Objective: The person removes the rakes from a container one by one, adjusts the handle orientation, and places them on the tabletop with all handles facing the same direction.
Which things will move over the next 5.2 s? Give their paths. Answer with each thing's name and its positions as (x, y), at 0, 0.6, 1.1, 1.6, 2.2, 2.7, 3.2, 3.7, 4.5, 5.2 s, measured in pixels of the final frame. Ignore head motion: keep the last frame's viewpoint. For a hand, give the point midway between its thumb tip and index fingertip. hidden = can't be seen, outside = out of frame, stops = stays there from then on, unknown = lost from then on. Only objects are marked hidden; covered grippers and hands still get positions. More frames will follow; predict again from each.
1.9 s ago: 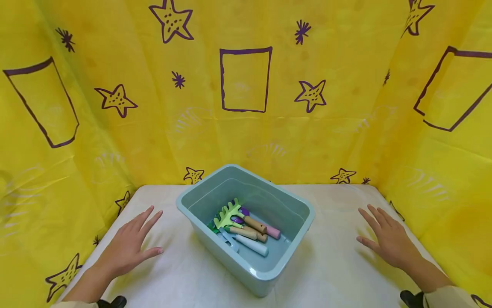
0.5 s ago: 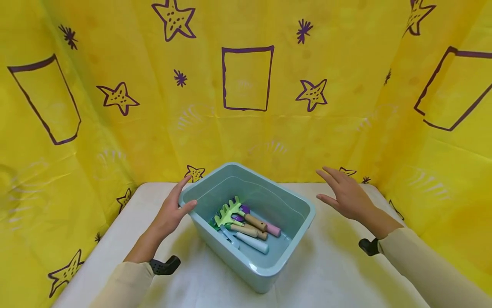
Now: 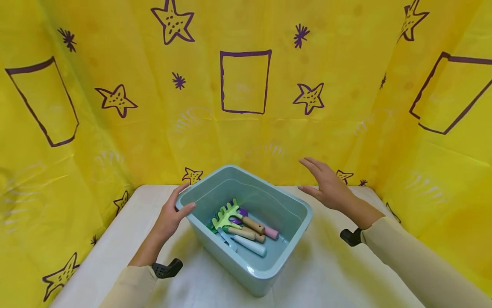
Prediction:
right hand: (298, 175) (269, 167) (248, 164) (230, 177) (227, 186) (228, 204) (229, 216) (231, 226) (233, 219) (237, 223)

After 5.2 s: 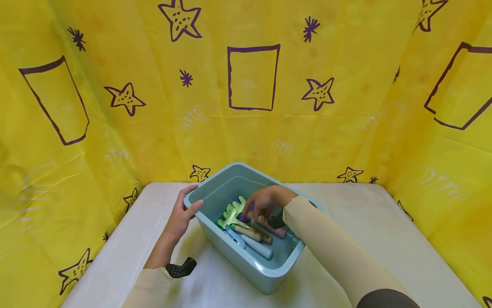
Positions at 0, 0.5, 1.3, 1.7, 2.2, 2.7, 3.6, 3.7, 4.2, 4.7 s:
light green rake with wooden handle: (251, 214) (242, 200) (253, 169) (274, 159) (300, 168) (314, 193) (324, 213) (324, 214) (325, 215) (323, 210)
right hand: (245, 221) (239, 208) (250, 178) (274, 171) (300, 179) (314, 203) (321, 223) (323, 223) (327, 230) (325, 225)

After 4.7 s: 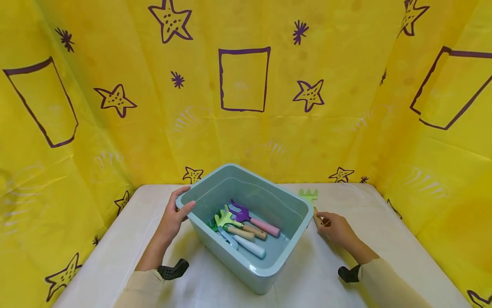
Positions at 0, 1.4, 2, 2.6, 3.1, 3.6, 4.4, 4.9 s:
light green rake with wooden handle: (314, 210) (309, 199) stops
right hand: (317, 224) (315, 207) (311, 180) (286, 156) (254, 163) (234, 182) (227, 214) (229, 228)

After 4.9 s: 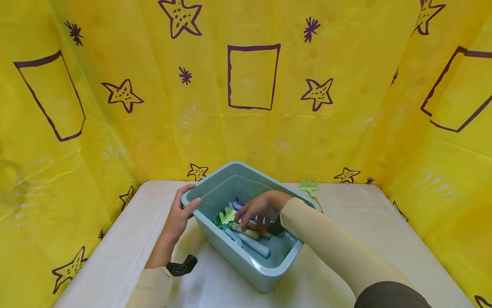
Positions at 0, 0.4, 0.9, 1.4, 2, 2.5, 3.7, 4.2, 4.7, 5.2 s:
dark green rake with pale wooden handle: (234, 227) (234, 227) (234, 222) (236, 221) (227, 206) (236, 193) (291, 165) (310, 177) (322, 192) (330, 206)
right hand: (235, 227) (235, 230) (236, 220) (236, 224) (234, 209) (243, 196) (301, 172) (318, 186) (329, 201) (335, 213)

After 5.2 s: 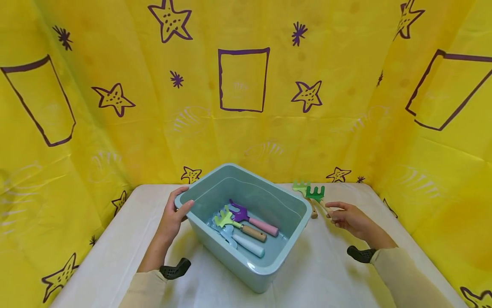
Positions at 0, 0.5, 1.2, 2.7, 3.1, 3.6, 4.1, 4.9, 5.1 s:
right hand: (327, 211) (332, 218) (334, 223) (333, 202) (328, 181) (302, 156) (267, 153) (227, 184) (224, 189)

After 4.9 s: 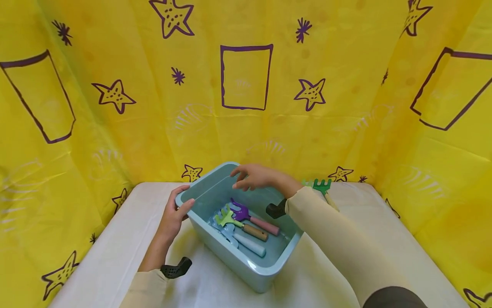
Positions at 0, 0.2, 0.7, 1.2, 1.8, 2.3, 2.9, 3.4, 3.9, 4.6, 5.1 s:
light green rake with wooden handle: (242, 225) (242, 225) (242, 225) (242, 225) (241, 227) (239, 225) (239, 220) (241, 215) (239, 217) (227, 205) (226, 188)
right hand: (228, 183) (226, 188) (227, 203) (231, 221) (230, 234) (229, 231) (230, 224) (234, 217) (233, 223) (226, 211) (225, 195)

